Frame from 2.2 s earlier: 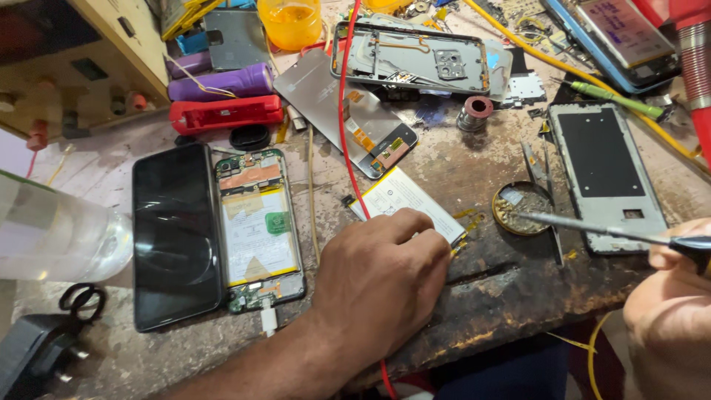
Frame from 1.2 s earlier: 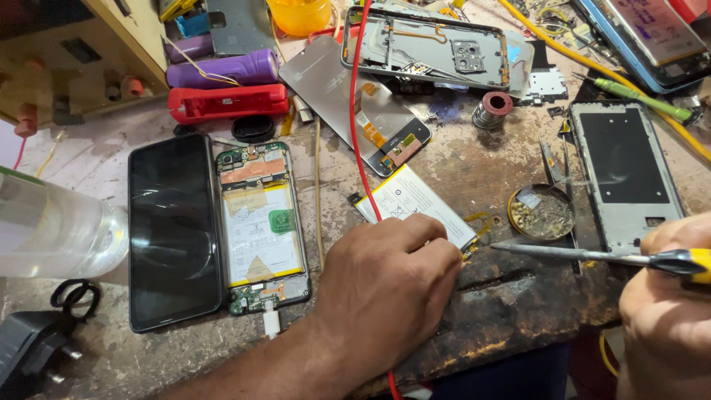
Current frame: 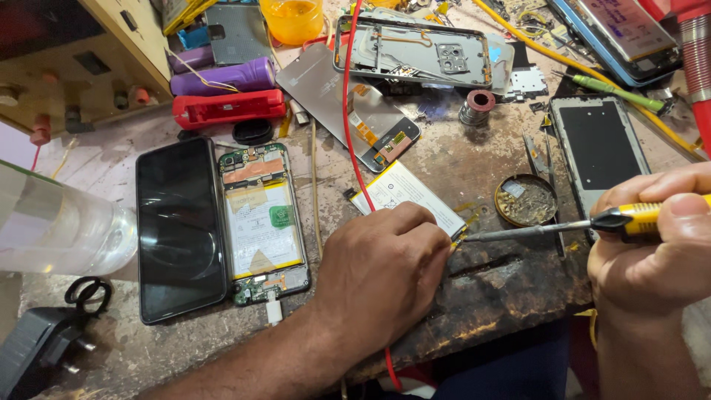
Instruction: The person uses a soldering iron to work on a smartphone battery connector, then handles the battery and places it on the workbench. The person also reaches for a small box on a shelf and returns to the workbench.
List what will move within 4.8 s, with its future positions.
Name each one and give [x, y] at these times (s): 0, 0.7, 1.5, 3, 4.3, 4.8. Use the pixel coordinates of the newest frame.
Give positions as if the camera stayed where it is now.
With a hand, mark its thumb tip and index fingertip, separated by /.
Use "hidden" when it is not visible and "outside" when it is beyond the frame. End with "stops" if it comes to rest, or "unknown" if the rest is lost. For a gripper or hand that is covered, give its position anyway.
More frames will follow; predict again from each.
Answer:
yellow soldering iron: [622, 219] [613, 217] [613, 217] [627, 255] [595, 253] [589, 263]
left hand: [446, 253]/[438, 249] [446, 254]/[438, 251] [446, 252]/[438, 252] [440, 268]/[437, 265] stops
right hand: [677, 205]/[650, 211] [671, 203]/[648, 211] [671, 204]/[649, 211] [662, 253]/[658, 234] [617, 257]/[621, 245] [587, 276]/[603, 233]

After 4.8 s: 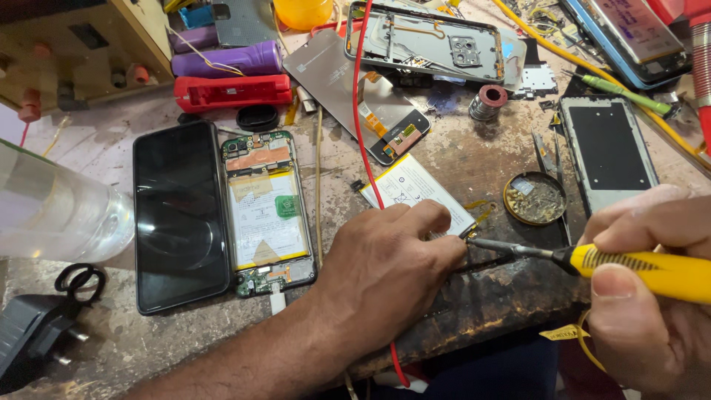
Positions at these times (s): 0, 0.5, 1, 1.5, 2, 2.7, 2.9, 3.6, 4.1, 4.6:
yellow soldering iron: [600, 262] [649, 256] [681, 258] outside outside outside outside outside hidden hidden
left hand: [447, 260]/[444, 261] [450, 258]/[445, 260] [461, 283]/[440, 251] [440, 257]/[427, 246] [442, 273]/[430, 254] [445, 271]/[432, 251] [446, 272]/[432, 258] [441, 263]/[436, 254] [448, 260]/[434, 253] [443, 269]/[432, 255]
right hand: [599, 275]/[615, 233] [646, 263]/[656, 225] [687, 258]/[698, 233] outside outside [557, 61]/[565, 41] [535, 160]/[529, 131] [591, 115]/[608, 99] [482, 258]/[489, 232] [478, 259]/[484, 239]

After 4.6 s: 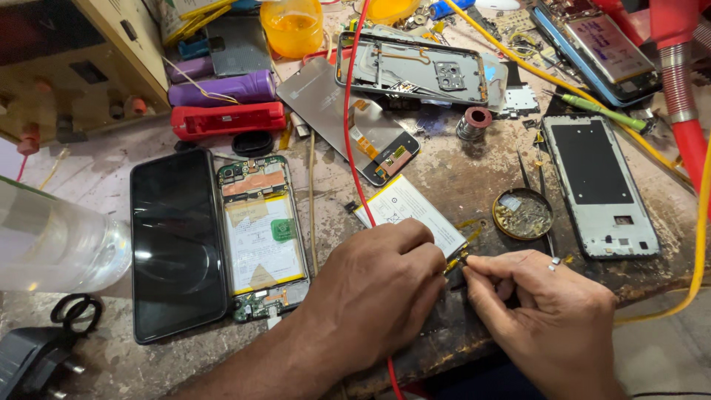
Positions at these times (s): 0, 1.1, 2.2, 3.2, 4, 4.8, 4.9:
silver phone battery with yellow tape: [409, 222] [409, 222] [404, 223] [401, 220] [414, 240] [423, 242] [424, 243]
small cream square plastic spool: hidden hidden hidden hidden [463, 146] [445, 144] [445, 144]
left hand: [440, 286]/[429, 272] [434, 280]/[425, 265] [436, 292]/[428, 279] [431, 277]/[436, 248] [453, 156]/[478, 120] [420, 231]/[446, 202] [416, 246]/[447, 201]
right hand: [474, 274]/[479, 254] [468, 274]/[475, 256] [466, 277]/[474, 258] [462, 280]/[469, 263] [576, 187]/[586, 170] [567, 256]/[566, 246] [566, 257]/[566, 247]

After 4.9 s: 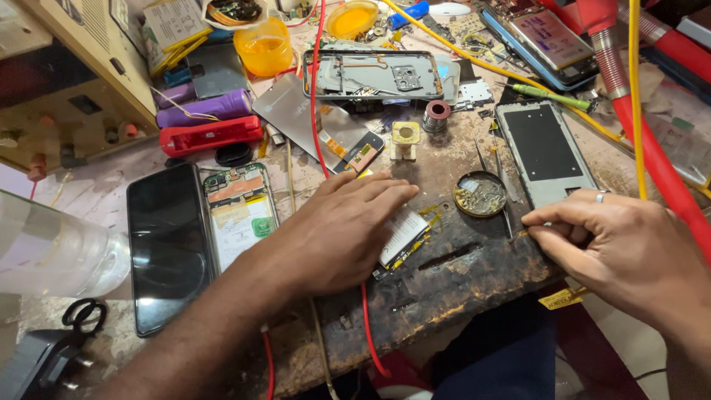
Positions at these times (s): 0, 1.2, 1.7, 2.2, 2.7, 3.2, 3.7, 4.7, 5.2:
silver phone battery with yellow tape: [402, 232] [421, 220] [418, 226] [418, 229] [422, 227] [426, 225] [432, 227] [446, 222] [452, 223]
left hand: [389, 232]/[413, 189] [430, 194]/[427, 178] [411, 182]/[425, 177] [409, 173]/[422, 177] [409, 173]/[419, 182] [410, 173]/[420, 183] [415, 178]/[423, 184] [437, 190]/[436, 179] [444, 203]/[445, 185]
right hand: [533, 232]/[533, 223] [444, 164]/[443, 157] [429, 169]/[428, 161] [429, 177]/[427, 157] [430, 173]/[423, 161] [431, 169]/[421, 160] [435, 170]/[430, 164] [464, 184]/[466, 164] [468, 182]/[464, 178]

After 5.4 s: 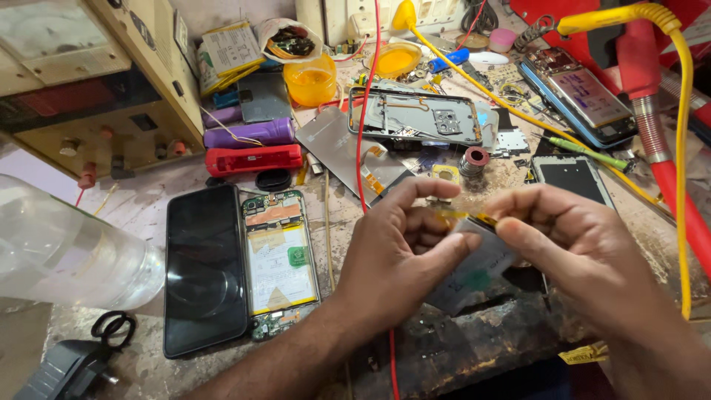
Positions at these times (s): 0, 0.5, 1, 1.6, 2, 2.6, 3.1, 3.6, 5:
silver phone battery with yellow tape: [475, 267] [469, 274] [468, 278] [476, 269] [475, 279] [471, 269] [476, 277] [478, 273] [476, 296]
left hand: [473, 240]/[461, 196] [464, 235]/[451, 183] [463, 235]/[446, 179] [472, 244]/[449, 173] [482, 251]/[443, 177] [474, 244]/[443, 174] [477, 244]/[447, 173] [487, 288]/[426, 160] [486, 249]/[492, 258]
right hand: [505, 230]/[491, 213] [501, 256]/[499, 219] [500, 261]/[501, 228] [518, 223]/[503, 219] [501, 240]/[494, 235] [524, 253]/[509, 246] [511, 259]/[508, 219] [511, 252]/[501, 210] [524, 263]/[520, 252]

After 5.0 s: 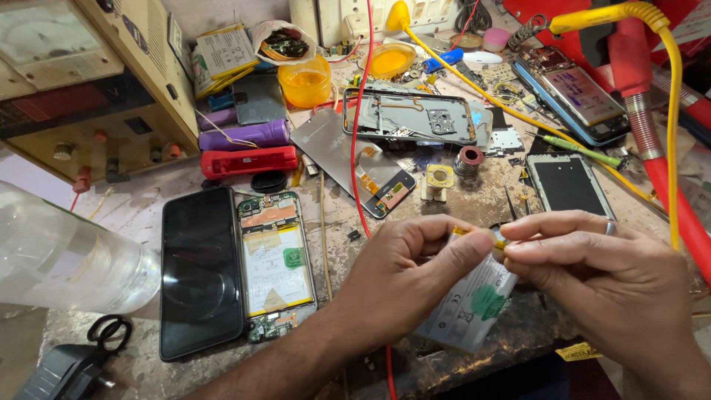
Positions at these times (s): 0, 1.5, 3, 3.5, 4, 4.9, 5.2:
silver phone battery with yellow tape: [472, 294] [468, 267] [472, 271] [469, 254] [473, 254] [471, 260] [464, 256]
left hand: [481, 248]/[487, 257] [467, 240]/[471, 235] [444, 241]/[452, 243] [443, 221]/[450, 221] [447, 226]/[456, 224] [446, 223]/[455, 227] [440, 223]/[447, 227]
right hand: [520, 261]/[515, 250] [509, 239]/[520, 215] [483, 223]/[468, 220] [496, 202]/[472, 203] [479, 211]/[466, 208] [489, 215]/[497, 191] [500, 210]/[492, 193]

